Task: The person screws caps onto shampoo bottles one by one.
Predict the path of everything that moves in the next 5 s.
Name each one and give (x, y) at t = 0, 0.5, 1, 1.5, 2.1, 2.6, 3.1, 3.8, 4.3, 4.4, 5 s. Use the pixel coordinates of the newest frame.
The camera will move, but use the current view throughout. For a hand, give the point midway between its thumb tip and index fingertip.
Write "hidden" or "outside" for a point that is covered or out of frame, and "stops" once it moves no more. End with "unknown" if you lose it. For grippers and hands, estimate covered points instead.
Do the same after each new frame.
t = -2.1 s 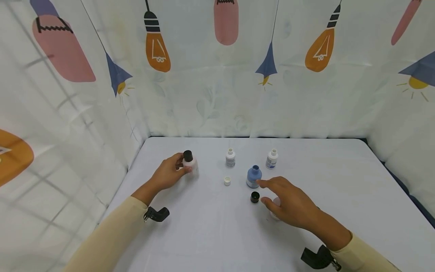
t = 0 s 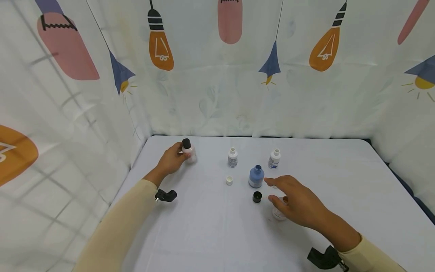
left hand: (180, 149) (180, 150) (179, 150) (179, 151) (174, 151) (210, 170) (242, 196) (260, 209) (266, 211) (268, 211) (273, 211)
right hand: (261, 193) (263, 192) (266, 191) (269, 191) (279, 191) (289, 190) (298, 193) (306, 199) (307, 202) (308, 203) (314, 207)

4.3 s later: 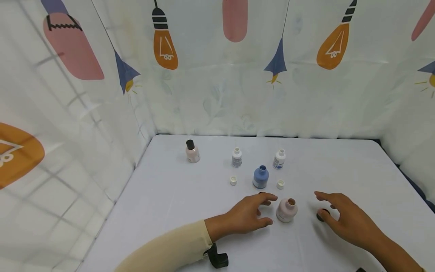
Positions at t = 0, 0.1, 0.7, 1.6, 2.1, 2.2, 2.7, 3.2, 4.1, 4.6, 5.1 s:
pale pink shampoo bottle: (287, 210) (287, 210) (287, 210) (287, 210) (288, 213) (287, 213) (280, 217) (272, 218) stops
left hand: (270, 213) (272, 212) (278, 212) (283, 210) (283, 214) (282, 215) (275, 219) (267, 220) stops
right hand: (313, 204) (313, 206) (320, 209) (321, 216) (321, 218) (321, 218) (321, 220) (321, 221) (319, 222) (322, 217) (319, 213)

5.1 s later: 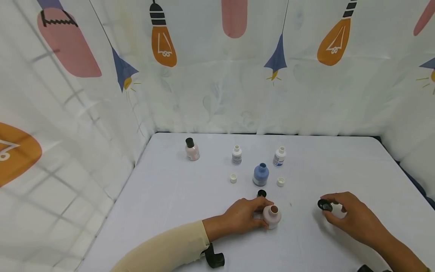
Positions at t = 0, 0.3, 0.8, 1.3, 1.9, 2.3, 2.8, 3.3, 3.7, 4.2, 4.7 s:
black bottle cap: (325, 205) (324, 204) (323, 203) (321, 202) (316, 200) (311, 200) (304, 201) (299, 201) (295, 202) (290, 203) (287, 203)
right hand: (320, 211) (320, 207) (319, 209) (317, 208) (310, 207) (305, 206) (297, 205) (295, 206) (291, 206) (286, 206) (282, 206)

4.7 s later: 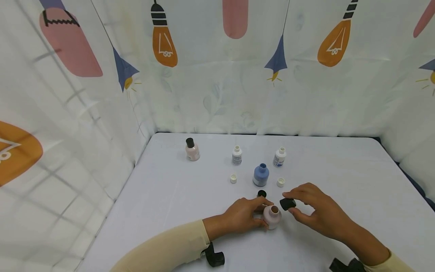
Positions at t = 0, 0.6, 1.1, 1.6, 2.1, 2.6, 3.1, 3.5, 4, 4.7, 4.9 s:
black bottle cap: (287, 203) (284, 204) (281, 205) (278, 207) (276, 210) stops
right hand: (282, 206) (281, 208) (276, 208) (272, 211) (270, 215) (269, 216) stops

